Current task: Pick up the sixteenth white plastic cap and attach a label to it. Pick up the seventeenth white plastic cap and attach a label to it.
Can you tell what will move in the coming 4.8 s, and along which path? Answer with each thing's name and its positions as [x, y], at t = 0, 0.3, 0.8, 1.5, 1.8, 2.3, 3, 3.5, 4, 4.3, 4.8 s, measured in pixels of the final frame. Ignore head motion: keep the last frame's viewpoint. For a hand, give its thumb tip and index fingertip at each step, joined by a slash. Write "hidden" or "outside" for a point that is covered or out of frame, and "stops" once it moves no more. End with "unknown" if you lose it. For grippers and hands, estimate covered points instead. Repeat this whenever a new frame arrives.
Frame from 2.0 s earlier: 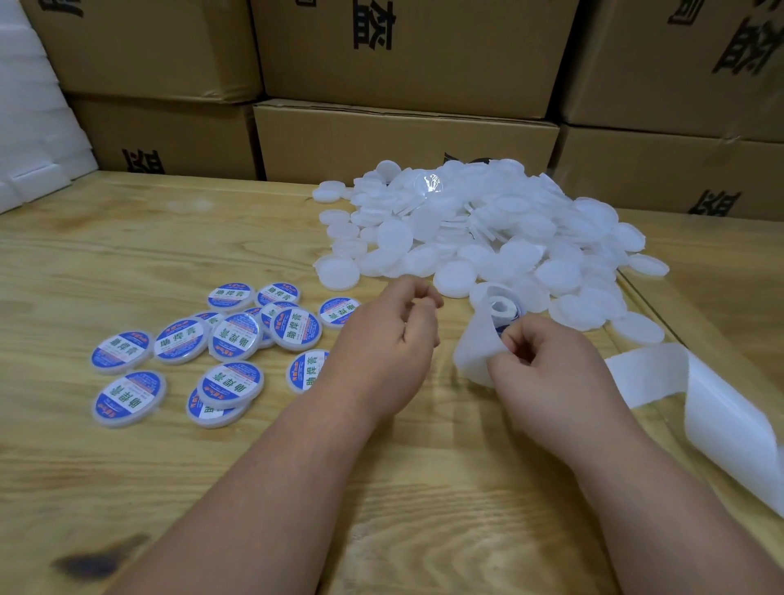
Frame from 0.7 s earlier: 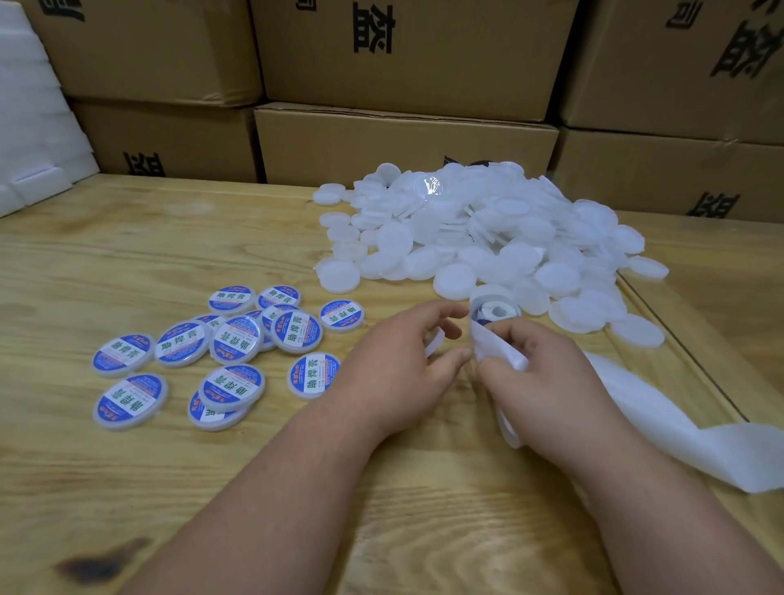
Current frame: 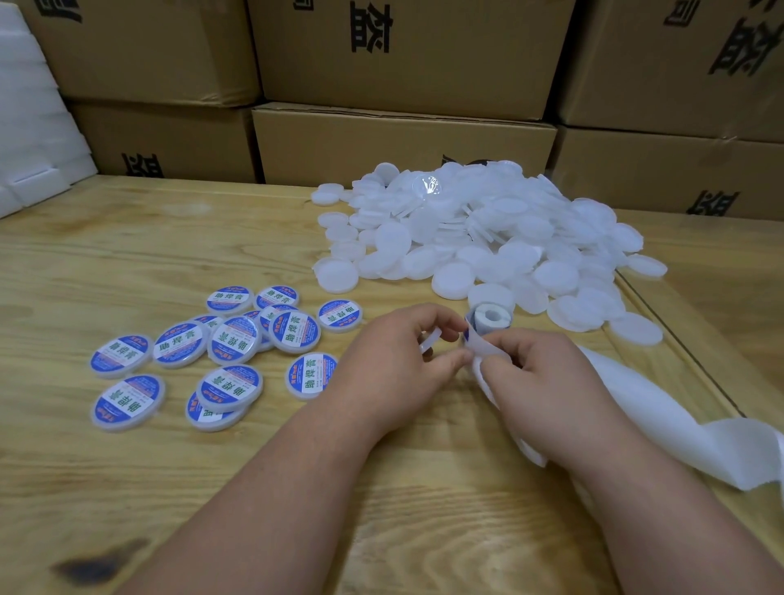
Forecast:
label roll with trailing backing strip: [490, 319] [488, 320] [489, 320] [488, 343] [488, 343] [488, 343] [488, 343] [488, 343] [488, 343] [481, 330] [486, 319]
white plastic cap: [430, 340] [426, 338] [387, 314] [400, 315] [414, 336] [431, 319] [446, 325] [444, 323] [426, 323] [380, 316] [335, 327]
round blue and white label: hidden [467, 334] [428, 312] [461, 316] [489, 285] [450, 319] [447, 325] [445, 323] [426, 321] [381, 316] [336, 327]
left hand: [472, 352]/[469, 334] [480, 351]/[465, 340] [406, 308]/[417, 300] [434, 310]/[456, 298] [394, 303]/[424, 289] [425, 298]/[455, 281] [442, 321]/[467, 288] [444, 344]/[461, 287] [462, 318]/[446, 296] [366, 264]/[392, 288] [326, 289]/[320, 284]
right hand: [487, 358]/[488, 386] [488, 355]/[481, 368] [509, 357]/[477, 349] [481, 327]/[481, 318] [499, 300]/[507, 296] [471, 318]/[503, 290] [466, 323]/[498, 293] [483, 310]/[499, 294] [524, 308]/[518, 319] [499, 317]/[503, 334] [477, 337]/[484, 361]

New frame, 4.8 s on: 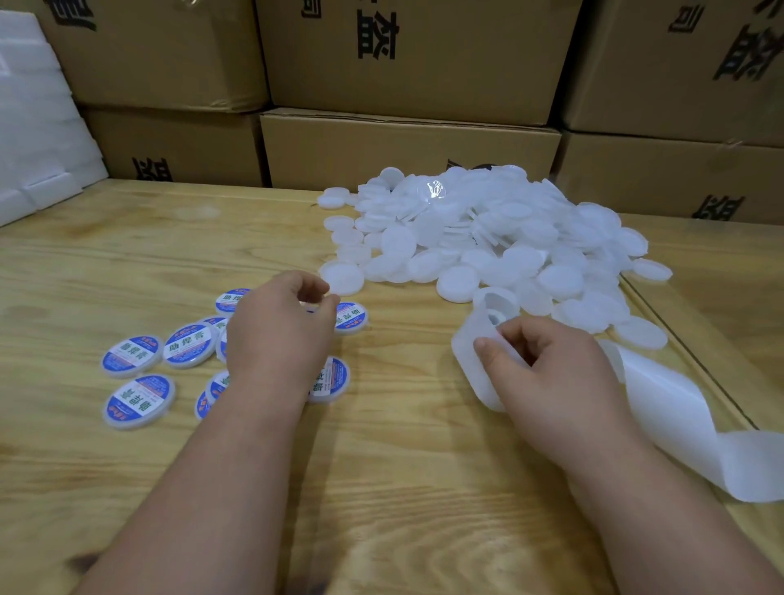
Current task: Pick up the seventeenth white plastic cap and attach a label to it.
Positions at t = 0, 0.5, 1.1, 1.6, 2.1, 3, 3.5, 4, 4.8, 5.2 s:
label roll with trailing backing strip: [491, 321] [495, 333] [486, 330] [482, 335] [486, 329] [492, 325] [495, 323] [502, 322] [494, 321] [492, 320]
white plastic cap: [318, 337] [253, 356] stops
white plastic cap: [343, 278] [343, 278] [343, 278] [343, 278] [343, 278] [343, 278] [375, 292] [404, 304] [370, 297] [414, 331]
round blue and white label: [319, 337] [253, 356] stops
left hand: [332, 291]/[327, 286] [497, 376]/[504, 314] [485, 363]/[496, 326] [477, 358]/[490, 324] [473, 354]/[480, 310] [403, 320]/[392, 280] [397, 308]/[404, 281] [405, 306]/[387, 274] [376, 314]/[386, 276] [423, 330]/[435, 307]
right hand: [482, 340]/[489, 363] [582, 301]/[579, 329] [661, 295]/[641, 303] [496, 350]/[492, 272] [477, 350]/[517, 333] [505, 366]/[493, 372] [494, 357]/[492, 374] [495, 352]/[494, 371] [499, 363]/[483, 370] [496, 361]/[482, 366]

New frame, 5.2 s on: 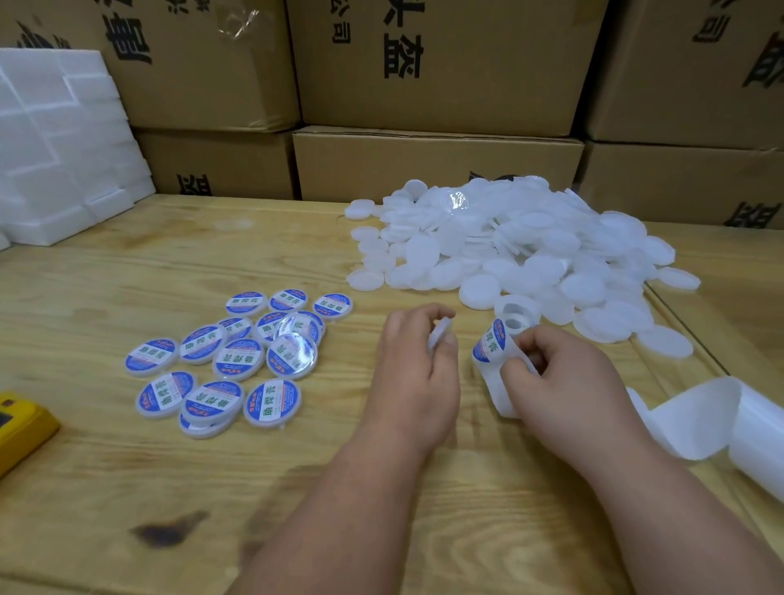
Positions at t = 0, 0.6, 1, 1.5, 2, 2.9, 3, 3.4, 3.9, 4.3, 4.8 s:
white plastic cap: [439, 332] [459, 347] [461, 352] [422, 328] [430, 331] [437, 349] [440, 352] [455, 332] [466, 336] stops
round blue and white label: [490, 342] [493, 342] [497, 343] [461, 331] [476, 334] [483, 318] [485, 315] [469, 335] stops
left hand: [445, 335]/[458, 313] [500, 350]/[497, 332] [497, 351]/[503, 338] [440, 327]/[460, 306] [451, 337]/[471, 311] [440, 310]/[470, 317] [425, 316]/[458, 311] [440, 305]/[471, 300] [458, 331]/[483, 301] [459, 327]/[484, 301] [461, 349]/[481, 303]
right hand: [516, 365]/[503, 369] [499, 356]/[490, 358] [496, 353]/[493, 360] [525, 354]/[510, 337] [507, 345]/[483, 329] [507, 340]/[502, 333] [513, 335]/[509, 330] [493, 331]/[525, 308] [496, 332]/[524, 316] [494, 335]/[522, 318] [491, 338]/[515, 323]

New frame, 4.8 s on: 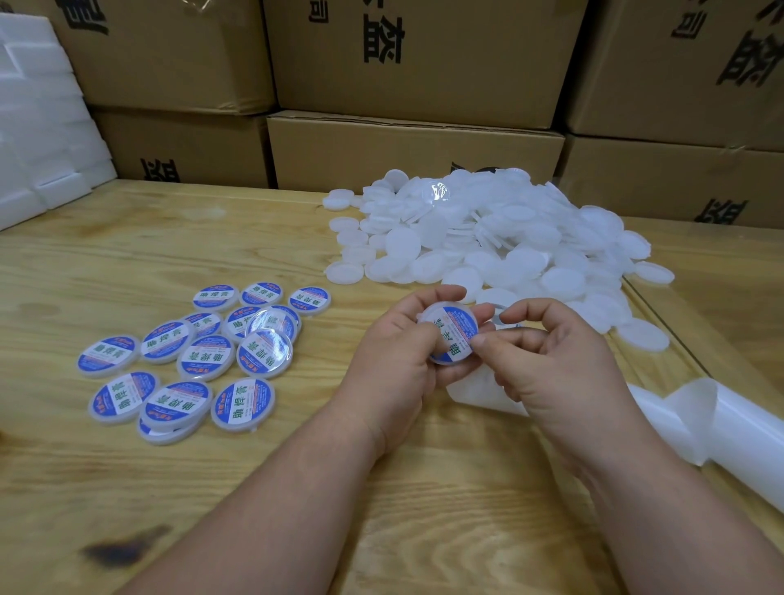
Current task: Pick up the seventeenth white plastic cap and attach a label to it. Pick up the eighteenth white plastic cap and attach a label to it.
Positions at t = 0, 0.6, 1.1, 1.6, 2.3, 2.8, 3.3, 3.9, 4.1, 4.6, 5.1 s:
label roll with trailing backing strip: [499, 317] [499, 317] [499, 317] [499, 317] [499, 317] [499, 317] [491, 334] [495, 327] [495, 326] [493, 329] [491, 331]
white plastic cap: [447, 334] [399, 321] [331, 307] [273, 295] stops
white plastic cap: [344, 272] [344, 272] [344, 272] [344, 272] [340, 270] [392, 297] [377, 335] [420, 337] [435, 345] stops
round blue and white label: [450, 334] [399, 321] [331, 307] [273, 295] stops
left hand: [444, 345]/[464, 297] [420, 291]/[411, 288] [334, 287]/[314, 262] [402, 334]/[392, 290] [394, 306]/[368, 271] [396, 300]/[382, 277] [349, 290]/[391, 301] [455, 336]/[457, 319] [468, 350]/[474, 318] [477, 357]/[469, 314] [491, 363]/[474, 299]
right hand: [475, 334]/[499, 318] [532, 328]/[520, 317] [529, 332]/[514, 323] [524, 334]/[510, 329] [524, 333]/[511, 329] [531, 333]/[516, 329] [472, 324]/[497, 343] [505, 361]/[499, 368] [468, 354]/[477, 367] [467, 366]/[460, 366] [481, 372]/[470, 368]

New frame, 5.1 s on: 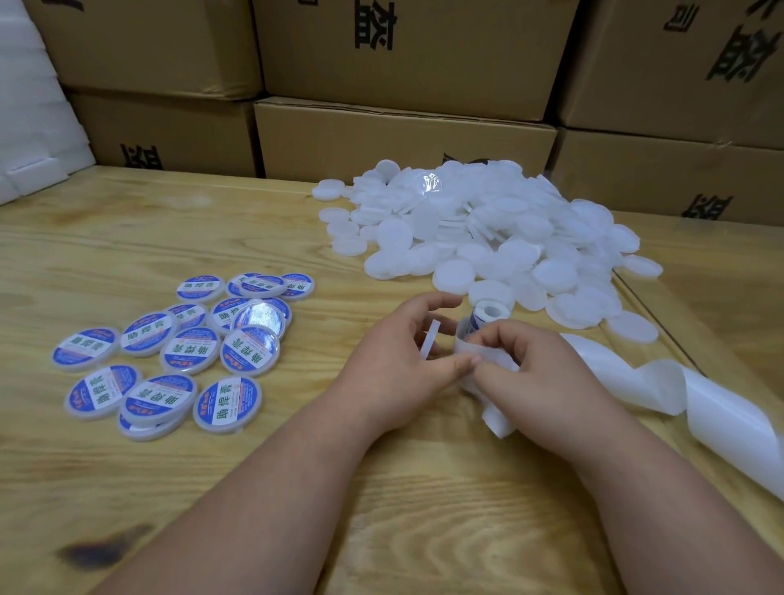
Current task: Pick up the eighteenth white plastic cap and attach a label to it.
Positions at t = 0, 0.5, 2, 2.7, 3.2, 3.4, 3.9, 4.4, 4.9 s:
label roll with trailing backing strip: [486, 321] [485, 323] [488, 382] stops
white plastic cap: [430, 339] [423, 335] [409, 324] [424, 314] [438, 318] [444, 321] [447, 324] stops
round blue and white label: hidden [466, 335] [462, 321] [492, 282] [447, 320] [448, 320] [449, 324] stops
left hand: [484, 354]/[467, 290] [478, 350]/[462, 325] [437, 320]/[456, 315] [415, 279]/[433, 273] [413, 297]/[455, 285] [425, 304]/[459, 286] [442, 309]/[463, 288] [432, 322]/[464, 289] [451, 350]/[471, 297]
right hand: [474, 364]/[463, 360] [466, 359]/[466, 369] [485, 323]/[477, 308] [504, 293]/[542, 270] [467, 326]/[489, 295] [469, 326]/[490, 297] [466, 332]/[487, 300] [467, 333]/[486, 300] [464, 331]/[491, 307]

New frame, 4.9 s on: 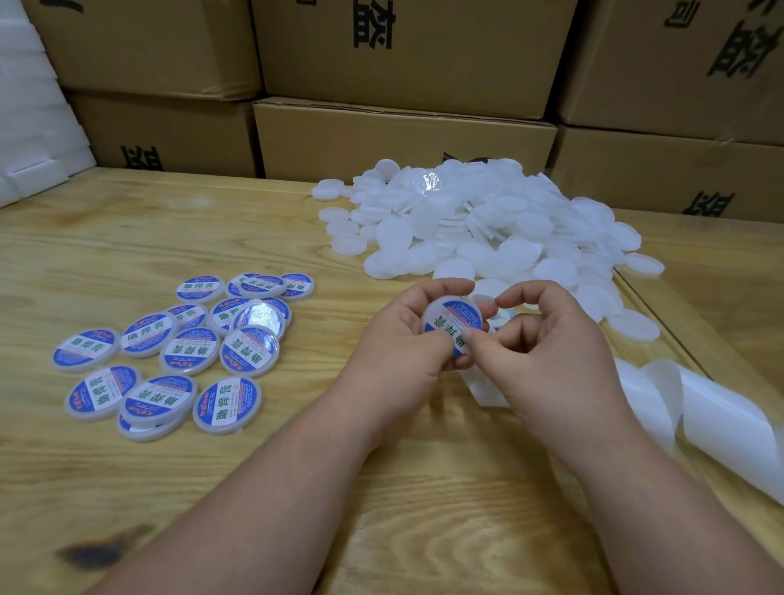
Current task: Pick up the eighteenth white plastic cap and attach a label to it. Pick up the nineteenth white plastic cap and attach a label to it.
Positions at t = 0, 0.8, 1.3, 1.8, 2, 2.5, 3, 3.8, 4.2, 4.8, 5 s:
label roll with trailing backing strip: [496, 321] [496, 321] [489, 321] [489, 324] [486, 328] [480, 331] [470, 333] [483, 323] [484, 319] stops
white plastic cap: [452, 325] [307, 287] [273, 329] [241, 370] stops
round blue and white label: [452, 325] [308, 285] [274, 329] [241, 370] stops
left hand: [451, 349]/[470, 296] [298, 237]/[300, 256] [268, 242]/[278, 261] [413, 306]/[427, 291] [441, 342]/[450, 293] [488, 368]/[466, 340] [473, 342]/[472, 323] [426, 305]/[438, 290] [462, 279]/[454, 265] [452, 290]/[445, 291] [449, 287]/[451, 264]
right hand: [464, 330]/[491, 306] [517, 303]/[520, 311] [470, 320]/[490, 301] [480, 330]/[505, 305] [525, 299]/[534, 277] [581, 284]/[570, 307] [518, 342]/[490, 321] [488, 352]/[476, 341] [492, 348]/[487, 356] stops

